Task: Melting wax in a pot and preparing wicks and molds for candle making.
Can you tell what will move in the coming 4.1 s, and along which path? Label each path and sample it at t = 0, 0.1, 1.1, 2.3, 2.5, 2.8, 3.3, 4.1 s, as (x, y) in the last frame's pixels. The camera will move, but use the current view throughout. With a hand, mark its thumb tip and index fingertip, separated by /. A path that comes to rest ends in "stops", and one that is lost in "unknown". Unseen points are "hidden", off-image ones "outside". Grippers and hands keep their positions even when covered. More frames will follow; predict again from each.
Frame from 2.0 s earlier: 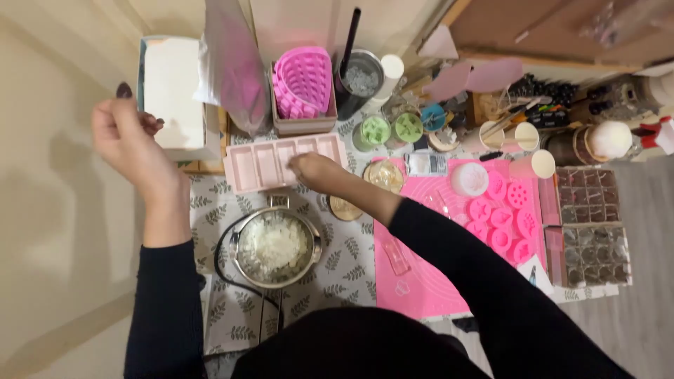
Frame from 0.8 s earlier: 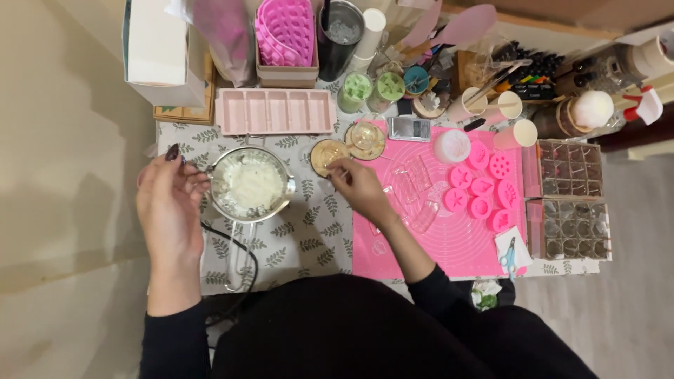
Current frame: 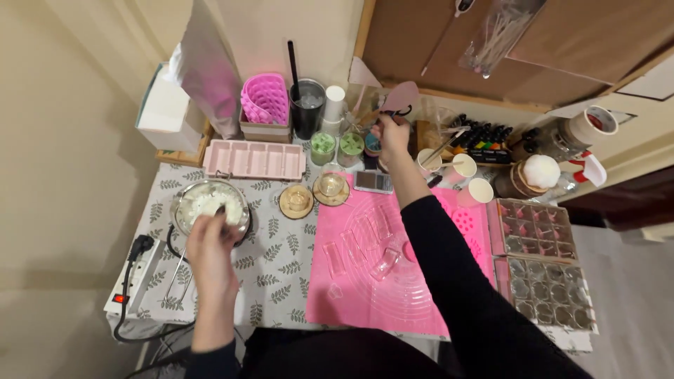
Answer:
pink spatula with wooden handle: (377, 114) (379, 114) (393, 87) (155, 228) (164, 229) (182, 239) (165, 233) (165, 237)
left hand: (219, 217)/(220, 228) (203, 248)/(203, 250) (185, 286)/(172, 288) (172, 283)/(139, 269) (171, 285)/(136, 269) (173, 293)/(151, 277) (161, 288)/(150, 273) (156, 290)/(144, 274)
right hand: (382, 113)/(393, 112) (384, 109)/(392, 106) (411, 73)/(411, 79) (271, 244)/(258, 253) (237, 268)/(239, 252) (227, 267)/(230, 250) (237, 258)/(237, 243) (236, 259)/(233, 248)

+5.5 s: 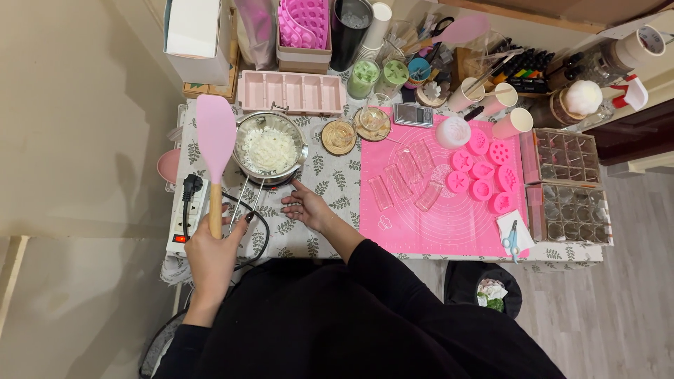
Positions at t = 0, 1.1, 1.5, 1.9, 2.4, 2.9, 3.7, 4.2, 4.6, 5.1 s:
pink spatula with wooden handle: (216, 166) (305, 132) (347, 124) (385, 158) (388, 178) (353, 211) (379, 149) (362, 168) (358, 179) (365, 177)
thin white candle wick: (392, 140) (392, 140) (392, 140) (392, 140) (389, 144) (386, 134) (420, 116) (380, 101) (370, 114) hidden
left hand: (243, 220)/(223, 208) (308, 195)/(305, 199) (361, 183)/(352, 190) (387, 200)/(376, 208) (388, 216)/(378, 218) (352, 248)/(342, 247) (373, 186)/(361, 185) (359, 205)/(348, 204) (355, 213)/(344, 212) (354, 204)/(347, 196)
right hand: (295, 194)/(293, 180) (358, 202)/(351, 208) (392, 199)/(383, 217) (424, 202)/(415, 211) (424, 145)/(421, 141) (410, 134)/(408, 131) (453, 117)/(450, 118) (405, 104)/(405, 102) (397, 112)/(397, 109) (461, 152)/(466, 145)

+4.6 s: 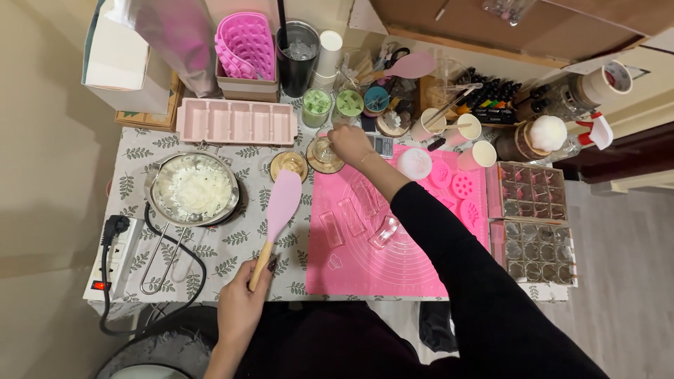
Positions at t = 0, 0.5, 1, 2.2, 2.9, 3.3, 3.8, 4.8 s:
pink spatula with wooden handle: (274, 230) (301, 217) (319, 207) (392, 166) stops
pink spatula with wooden handle: (393, 71) (393, 71) (393, 71) (382, 64) (396, 57) stops
left hand: (267, 269)/(260, 265) (278, 250)/(273, 241) (281, 241)/(276, 227) (355, 213)/(341, 195) (355, 211)/(340, 191) (358, 212)/(343, 191) (362, 211)/(345, 190) (372, 201)/(360, 182)
right hand: (336, 145)/(337, 141) (399, 191)/(406, 183) (456, 145)/(458, 139) (378, 84)/(377, 67) (408, 80)/(411, 62) (427, 59)/(416, 48) (413, 63)/(405, 50) (412, 69)/(406, 65)

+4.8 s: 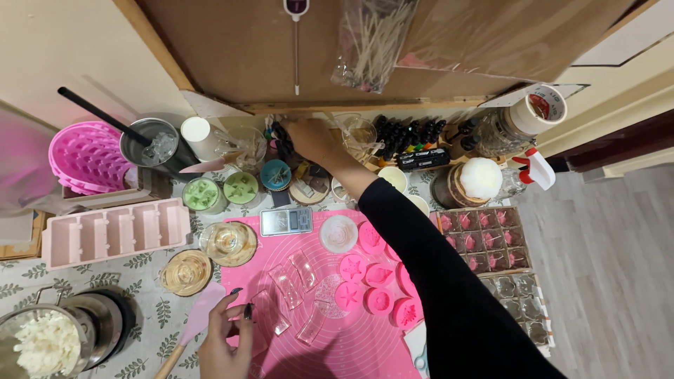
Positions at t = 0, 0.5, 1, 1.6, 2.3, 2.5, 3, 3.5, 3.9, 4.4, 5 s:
left hand: (246, 318)/(232, 294) (258, 312)/(242, 286) (271, 314)/(258, 285) (225, 288)/(209, 265) (210, 239)/(193, 219) (211, 239)/(195, 219) (218, 241)/(202, 222) (227, 246)/(214, 226) (232, 244)/(219, 225) (249, 222)/(235, 197) (255, 225)/(240, 202)
right hand: (296, 132)/(291, 127) (293, 137)/(288, 129) (296, 137)/(295, 136) (295, 126)/(294, 125) (296, 130)/(293, 122) (292, 126)/(289, 119) (294, 130)/(284, 117) (294, 133)/(282, 120) (295, 153)/(278, 121) (279, 155)/(294, 131) (290, 135)/(287, 122)

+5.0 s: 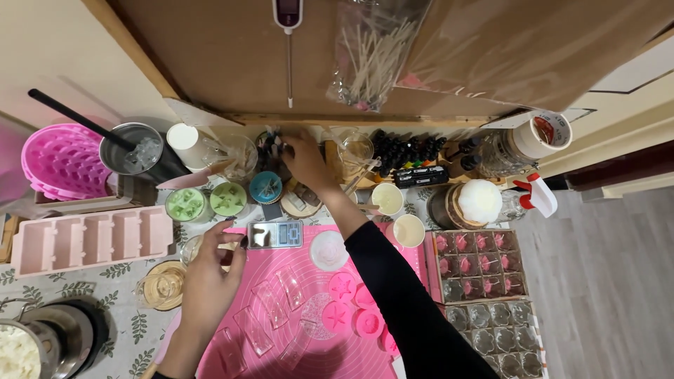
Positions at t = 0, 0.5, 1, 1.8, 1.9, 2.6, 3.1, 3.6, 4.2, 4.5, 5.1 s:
metal spoon: hidden hidden (264, 139) (246, 134) (239, 138) (239, 147) (238, 147) (240, 143) hidden hidden hidden
metal fork: hidden hidden hidden hidden hidden hidden hidden hidden (312, 188) (265, 296) outside
left hand: (240, 250)/(226, 223) (270, 163)/(256, 140) (266, 147)/(257, 136) (254, 144)/(242, 135) (246, 148)/(232, 138) (246, 160)/(233, 148) (244, 158)/(233, 147) (245, 152)/(235, 141) (274, 162)/(274, 158) (229, 288)/(245, 289) outside
right hand: (285, 151)/(283, 138) (291, 137)/(292, 129) (289, 137)/(289, 132) (275, 159)/(294, 140) (279, 149)/(289, 133) (276, 147)/(282, 151) (280, 145)/(280, 150) (281, 137)/(279, 125) (341, 207)/(341, 196) (301, 307)/(294, 303) outside/(166, 369)

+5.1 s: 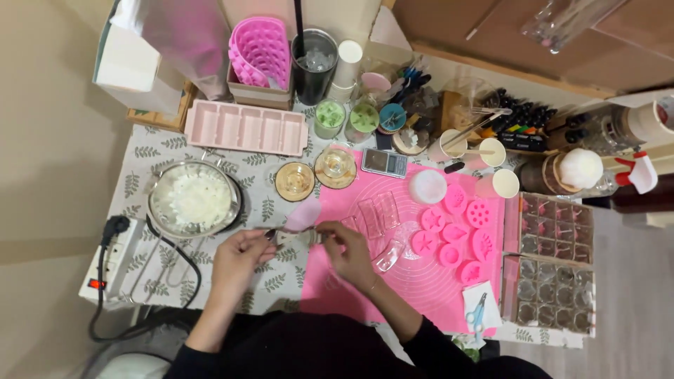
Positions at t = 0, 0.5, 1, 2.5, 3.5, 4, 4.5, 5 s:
metal fork: (293, 232) (315, 162) (338, 153) (334, 162) stops
left hand: (265, 239)/(267, 232) (286, 162)/(286, 162) (319, 149)/(319, 149) (308, 162)/(308, 160) (316, 161)/(317, 159) stops
right hand: (325, 238)/(319, 226) (351, 147)/(353, 144) (418, 197)/(416, 188) (332, 169)/(336, 167) stops

